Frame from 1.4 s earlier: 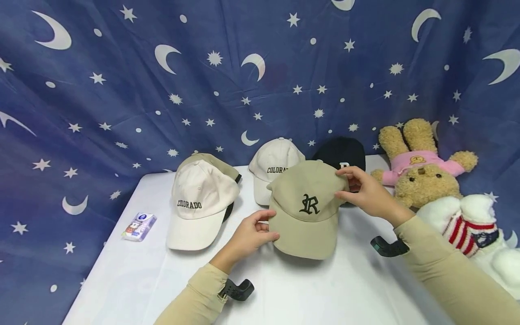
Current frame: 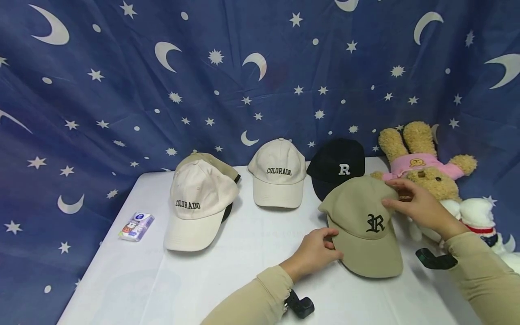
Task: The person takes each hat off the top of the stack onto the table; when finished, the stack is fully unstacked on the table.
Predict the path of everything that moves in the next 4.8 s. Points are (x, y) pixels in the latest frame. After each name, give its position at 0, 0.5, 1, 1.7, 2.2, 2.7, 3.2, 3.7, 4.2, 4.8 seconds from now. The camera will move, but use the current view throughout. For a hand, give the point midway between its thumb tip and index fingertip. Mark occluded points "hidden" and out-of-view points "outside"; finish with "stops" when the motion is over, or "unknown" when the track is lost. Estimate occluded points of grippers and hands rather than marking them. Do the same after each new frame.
khaki cap with gothic R: (363, 226) (374, 226) (376, 229) (365, 226) stops
left hand: (340, 244) (351, 245) (352, 244) (327, 233) (289, 220) (251, 217) (204, 216) (171, 218) (166, 224) (167, 225)
right hand: (385, 191) (390, 190) (389, 190) (388, 188) (375, 187) (342, 190) (307, 196) (279, 191) (254, 193) (235, 192)

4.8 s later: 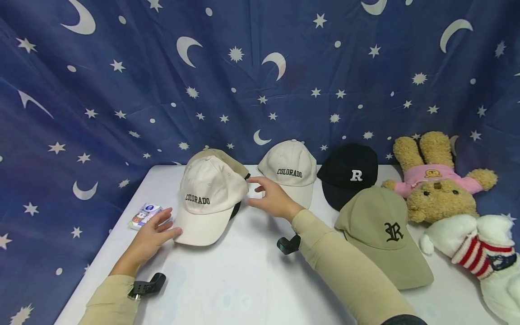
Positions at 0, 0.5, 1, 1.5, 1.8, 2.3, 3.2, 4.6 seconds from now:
white COLORADO cap: (208, 200) (208, 200) (208, 200) (207, 200) (206, 203) (205, 207) (227, 208) (292, 230)
left hand: (176, 219) (181, 215) (185, 211) (185, 212) (185, 214) (181, 216) (197, 220) (260, 241)
right hand: (246, 190) (240, 189) (236, 186) (232, 190) (232, 190) (235, 191) (260, 189) (324, 211)

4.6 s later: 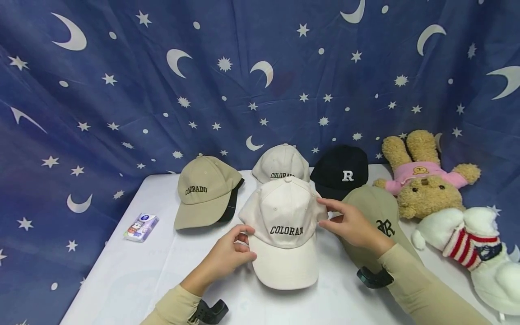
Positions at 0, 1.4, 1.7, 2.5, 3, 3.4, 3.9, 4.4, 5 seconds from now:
white COLORADO cap: (285, 231) (306, 251) (307, 252) (303, 245) (305, 241) (290, 247) stops
left hand: (255, 244) (276, 262) (278, 264) (277, 259) (274, 254) (256, 243) (222, 228) (188, 216) (169, 217)
right hand: (317, 212) (330, 215) (325, 212) (317, 205) (322, 202) (324, 197) (312, 187) (274, 175) (230, 178)

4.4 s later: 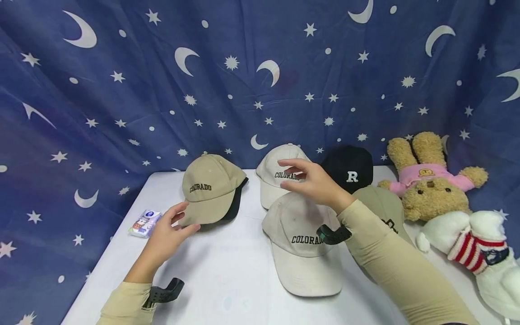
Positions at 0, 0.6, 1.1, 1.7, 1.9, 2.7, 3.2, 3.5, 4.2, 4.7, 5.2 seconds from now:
khaki COLORADO cap: (209, 188) (209, 188) (209, 188) (206, 188) (206, 187) (206, 190) (205, 193) (203, 194) (205, 193) (209, 204) (214, 219)
left hand: (193, 213) (174, 214) (175, 215) (180, 215) (181, 215) (182, 217) (183, 220) (181, 220) (180, 221) (184, 228) (186, 238)
right hand: (279, 174) (235, 176) (222, 181) (221, 184) (221, 184) (222, 177) (225, 177) (225, 176) (232, 173) (238, 181) (244, 192)

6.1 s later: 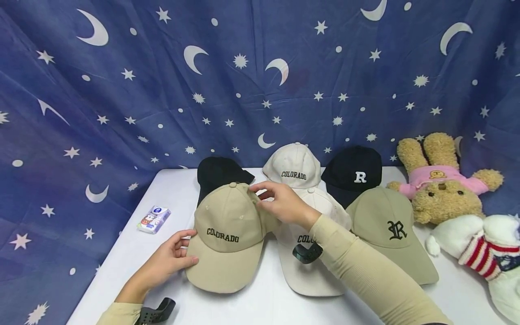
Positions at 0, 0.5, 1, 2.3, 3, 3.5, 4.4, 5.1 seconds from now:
khaki COLORADO cap: (227, 237) (233, 245) (236, 252) (232, 254) stops
left hand: (197, 245) (201, 255) (205, 265) (201, 273) (195, 275) (190, 240) (190, 178) (194, 179)
right hand: (252, 197) (257, 202) (258, 209) (248, 213) (250, 214) (253, 213) (252, 161) (237, 159)

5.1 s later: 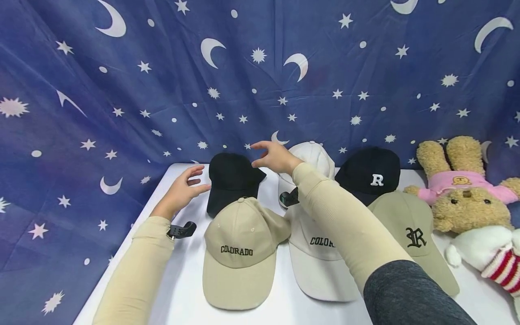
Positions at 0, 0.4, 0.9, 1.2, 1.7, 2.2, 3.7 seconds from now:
plain black cap: (232, 181) (232, 181) (232, 181) (232, 181) (234, 178) (238, 170) (253, 172)
left hand: (207, 176) (212, 187) (213, 192) (213, 194) (214, 193) (221, 187) (235, 191)
right hand: (251, 156) (251, 166) (249, 175) (247, 175) (250, 169) (254, 161) (268, 165)

